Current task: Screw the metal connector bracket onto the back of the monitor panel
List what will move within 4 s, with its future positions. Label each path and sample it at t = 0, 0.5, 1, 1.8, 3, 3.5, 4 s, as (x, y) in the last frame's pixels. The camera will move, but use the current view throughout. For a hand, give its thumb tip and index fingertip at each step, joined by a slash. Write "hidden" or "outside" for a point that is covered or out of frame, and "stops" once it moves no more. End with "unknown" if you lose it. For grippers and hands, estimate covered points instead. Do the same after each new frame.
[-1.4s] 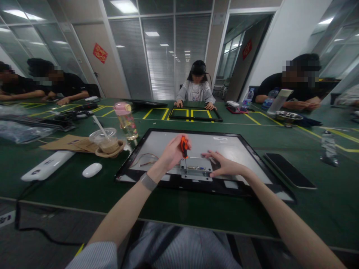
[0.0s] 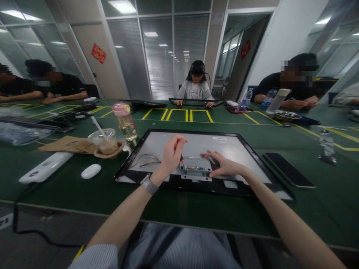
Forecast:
orange-handled screwdriver: (181, 156) (182, 155) (187, 155) (187, 154) (188, 154) (186, 154) (190, 154)
left hand: (185, 140)/(187, 143) (188, 143)/(185, 143) (191, 143)/(189, 142) (194, 147)/(195, 144) (190, 146)/(196, 138) (187, 146)/(194, 136) (191, 147)/(195, 140)

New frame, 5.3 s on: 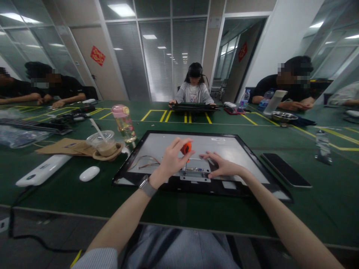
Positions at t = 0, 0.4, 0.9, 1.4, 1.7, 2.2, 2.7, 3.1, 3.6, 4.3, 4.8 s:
orange-handled screwdriver: (187, 154) (186, 154) (187, 151) (196, 156) (196, 157) (199, 160) (196, 157) (197, 157) (195, 158) stops
left hand: (193, 151)/(193, 142) (188, 150)/(194, 141) (186, 145)/(187, 135) (195, 151)/(193, 142) (196, 152)/(195, 143) (199, 156)/(204, 152) (193, 149)/(198, 145) (191, 148)/(200, 143) (191, 148)/(200, 144) (198, 153)/(200, 147) (198, 154)/(201, 148)

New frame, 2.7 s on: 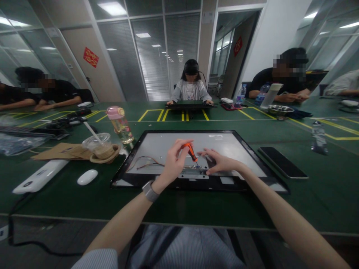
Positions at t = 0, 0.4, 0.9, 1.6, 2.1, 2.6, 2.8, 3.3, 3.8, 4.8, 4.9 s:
left hand: (189, 147)/(194, 143) (188, 146)/(196, 140) (187, 146)/(196, 141) (194, 151)/(196, 145) (194, 151)/(197, 146) (192, 150)/(197, 144) (191, 151)/(198, 141) (194, 151)/(195, 144) (193, 151)/(195, 144) (194, 153)/(196, 143) (195, 153)/(196, 143)

